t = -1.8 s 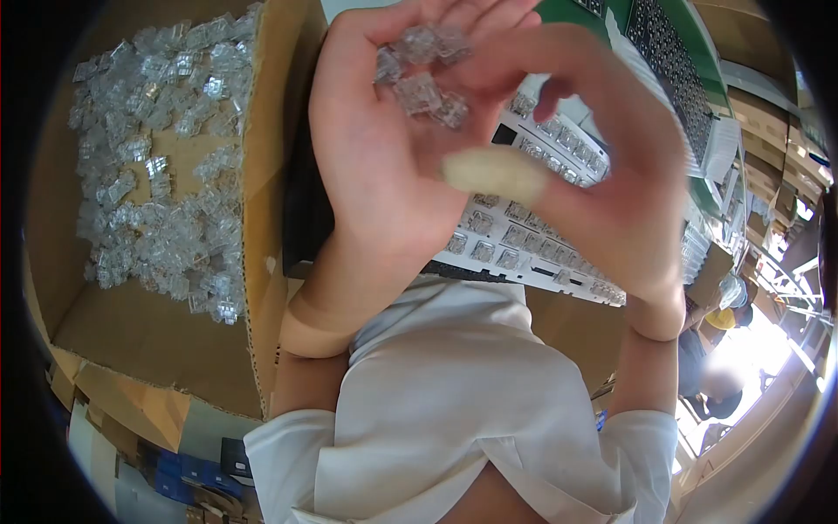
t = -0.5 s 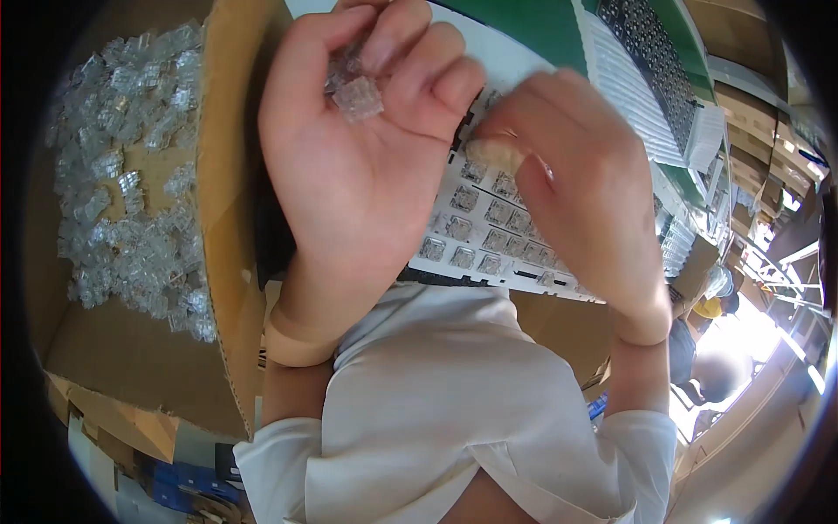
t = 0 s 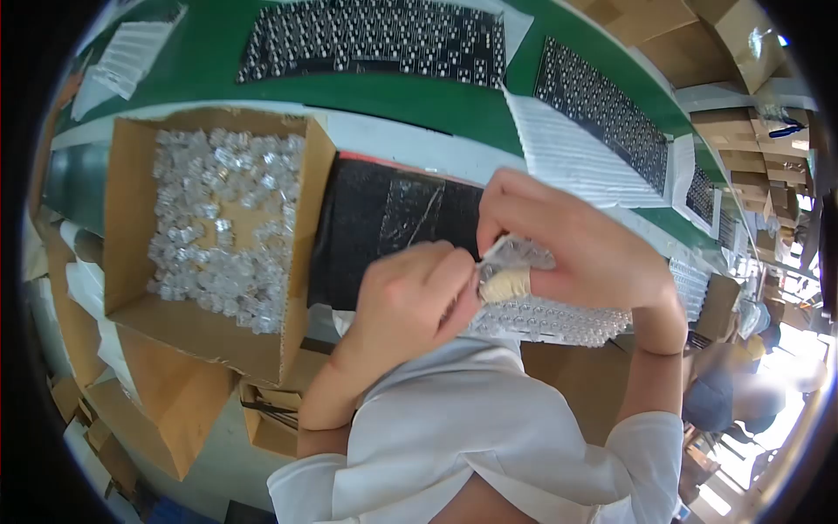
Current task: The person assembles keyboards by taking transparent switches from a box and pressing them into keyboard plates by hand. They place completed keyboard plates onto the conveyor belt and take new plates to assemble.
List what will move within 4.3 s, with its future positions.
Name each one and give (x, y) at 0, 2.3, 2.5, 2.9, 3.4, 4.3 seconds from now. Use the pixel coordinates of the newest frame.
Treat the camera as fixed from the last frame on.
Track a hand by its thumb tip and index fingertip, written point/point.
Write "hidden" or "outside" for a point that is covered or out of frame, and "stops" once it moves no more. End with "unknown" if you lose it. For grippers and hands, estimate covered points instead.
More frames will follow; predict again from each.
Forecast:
white keyboard plate with switches: (530, 299) (370, 25) stops
white keyboard plate with switches: (689, 288) (678, 303) (662, 318) (706, 355) (556, 269) (565, 276)
handful of transparent switches: hidden hidden hidden hidden (302, 394) (599, 258)
left hand: (469, 276)/(456, 275) (409, 265)/(390, 216) (394, 249)/(391, 207) (327, 238)/(340, 219) (217, 382)/(250, 339) (603, 219)/(600, 214)
right hand: (501, 285)/(499, 247) (682, 344)/(693, 327) (663, 354)/(679, 340) (722, 376)/(731, 362) (580, 339)/(575, 317) (613, 327)/(624, 308)

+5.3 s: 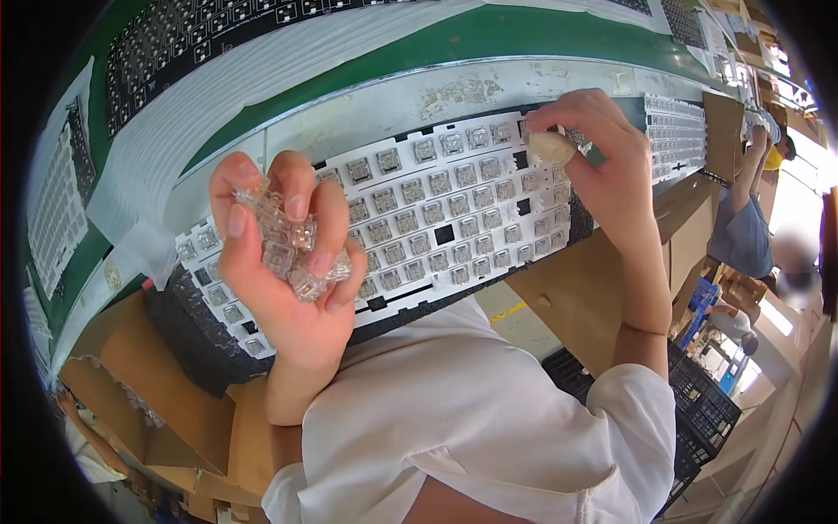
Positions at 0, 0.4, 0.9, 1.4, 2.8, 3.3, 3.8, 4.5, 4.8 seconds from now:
handful of transparent switches: (291, 242) (300, 232) (307, 221) (319, 210) (284, 237) (295, 230) (304, 228) (373, 194) (277, 214)
transparent switch: hidden hidden hidden hidden hidden hidden hidden (408, 264) (507, 262)
left hand: (222, 199)/(248, 173) (233, 180)/(259, 156) (245, 167)/(274, 141) (259, 162)/(282, 132) (213, 216)/(254, 146) (227, 205)/(275, 133) (235, 196)/(282, 128) (281, 192)/(338, 116) (211, 231)/(225, 144)
right hand: (550, 136)/(542, 121) (556, 135)/(540, 119) (555, 136)/(551, 105) (437, 232)/(426, 142) (558, 164)/(551, 154) (570, 189)/(550, 171) (566, 140)/(557, 109) (423, 320)/(417, 267) (524, 280)/(515, 251)

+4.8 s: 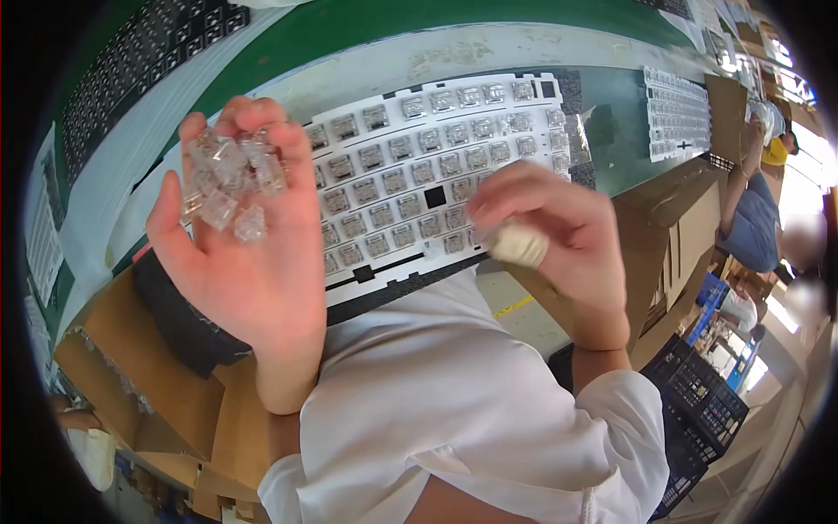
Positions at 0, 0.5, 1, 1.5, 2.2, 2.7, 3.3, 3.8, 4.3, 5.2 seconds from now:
handful of transparent switches: (230, 177) (239, 173) (244, 180) (242, 222) (231, 241) (269, 241) (269, 229) (262, 200) (266, 244) (450, 214)
transparent switch: (487, 236) (522, 173) hidden hidden (537, 153) stops
left hand: (169, 191)/(189, 116) (167, 181)/(196, 120) (187, 190)/(207, 119) (183, 189)/(212, 191) (177, 213)/(206, 219) (206, 219)/(240, 219) (209, 206)/(247, 208) (212, 155)/(250, 164) (216, 208)/(273, 205) (459, 230)/(479, 199)
right hand: (495, 248)/(482, 215) (558, 185)/(530, 158) (547, 150)/(523, 121) (622, 113)/(623, 98) (703, 499)/(723, 502) (688, 504)/(713, 500) unknown

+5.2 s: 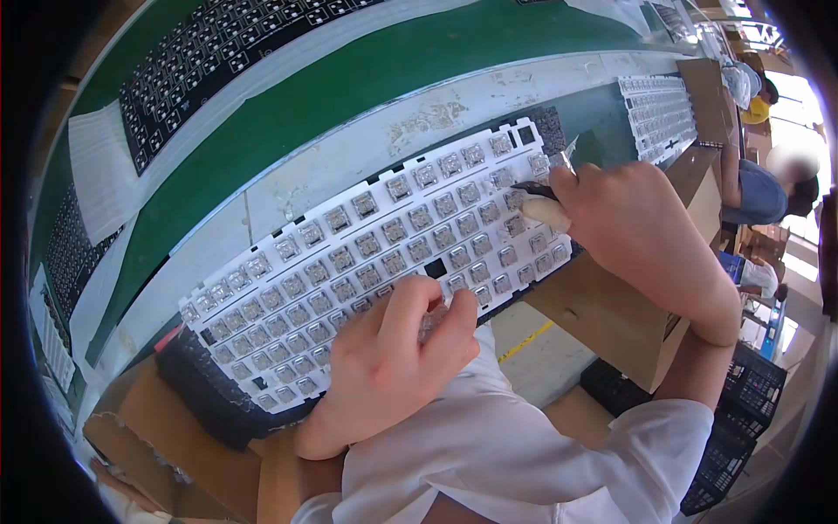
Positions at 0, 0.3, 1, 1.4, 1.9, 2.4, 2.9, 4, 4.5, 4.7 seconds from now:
handful of transparent switches: (432, 318) (456, 310) (442, 318) (435, 318) (397, 346) (412, 360) (411, 360) (387, 334) (378, 327) (379, 327)
blue-handled pliers: (543, 191) (528, 196) (534, 238) (565, 213) (606, 155) stops
transparent switch: (501, 178) (503, 176) (503, 170) (503, 170) (503, 170) (537, 195) (501, 182) stops
left hand: (446, 330)/(459, 300) (441, 333)/(467, 305) (435, 329)/(462, 313) (437, 329)/(460, 310) (421, 344)/(440, 333) (434, 355)/(443, 336) (421, 351)/(444, 333) (416, 327)/(426, 312) (417, 321)/(418, 302) (417, 323)/(419, 305)
right hand: (561, 217)/(579, 195) (552, 221)/(568, 204) (563, 269)/(590, 262) (572, 240)/(596, 233) (582, 145)/(579, 111) (548, 207)/(536, 163) (527, 191)/(518, 172) (536, 246)/(525, 226) (548, 247)/(532, 227) (553, 246)/(534, 227)

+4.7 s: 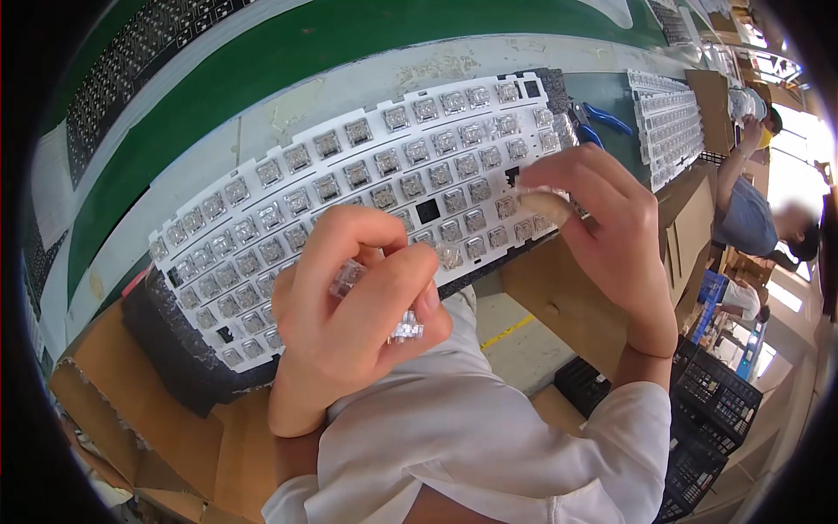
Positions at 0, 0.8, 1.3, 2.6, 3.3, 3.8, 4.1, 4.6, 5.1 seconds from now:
handful of transparent switches: (367, 288) (266, 316) (254, 299) hidden hidden hidden hidden (223, 291) (234, 281)
transparent switch: (407, 327) (414, 255) hidden hidden hidden hidden hidden (484, 205) (486, 190)
left hand: (412, 283)/(416, 259) (257, 284)/(304, 275) (244, 249)/(297, 250) (211, 312)/(251, 304) (209, 357)/(233, 353) (187, 313)/(211, 309) (177, 265)/(202, 262) (174, 269)/(193, 269) (185, 274)/(197, 268)
right hand: (556, 206)/(539, 182) (556, 172)/(539, 158) (473, 269)/(448, 234) (425, 280)/(415, 270) (346, 240)/(337, 223) (357, 231)/(348, 219) (446, 313)/(444, 289) (530, 214)/(519, 179) (534, 211)/(529, 169)

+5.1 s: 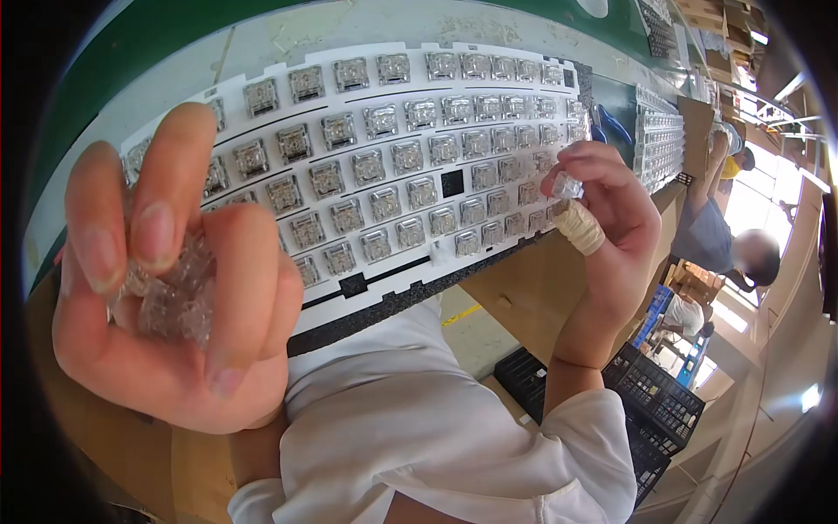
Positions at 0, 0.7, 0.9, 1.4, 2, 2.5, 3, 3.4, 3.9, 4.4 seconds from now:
handful of transparent switches: (170, 288) (162, 303) (161, 313) (157, 321) (175, 296) (168, 300) (111, 291) (113, 280) (100, 297) (95, 307)
transparent switch: (567, 187) (562, 193) (505, 189) (503, 201) (487, 192) (457, 185) hidden hidden hidden hidden
transparent switch: hidden hidden hidden hidden hidden hidden (155, 318) (154, 294) (288, 282) (353, 312)
left hand: (88, 281)/(112, 263) (84, 289)/(108, 261) (74, 278)/(114, 263) (82, 262)/(115, 264) (97, 241)/(119, 246) (85, 249)/(112, 254) (58, 258)/(68, 201) (59, 249)/(64, 197) (55, 274)/(57, 219) (56, 305)/(45, 240)
right hand: (562, 213)/(566, 165) (552, 209)/(552, 164) (504, 219)/(515, 158) (506, 219)/(495, 177) (505, 214)/(494, 179) (520, 213)/(471, 185) (516, 173)/(495, 158) (392, 329)/(309, 309) (319, 319)/(262, 243) (392, 335)/(364, 318)

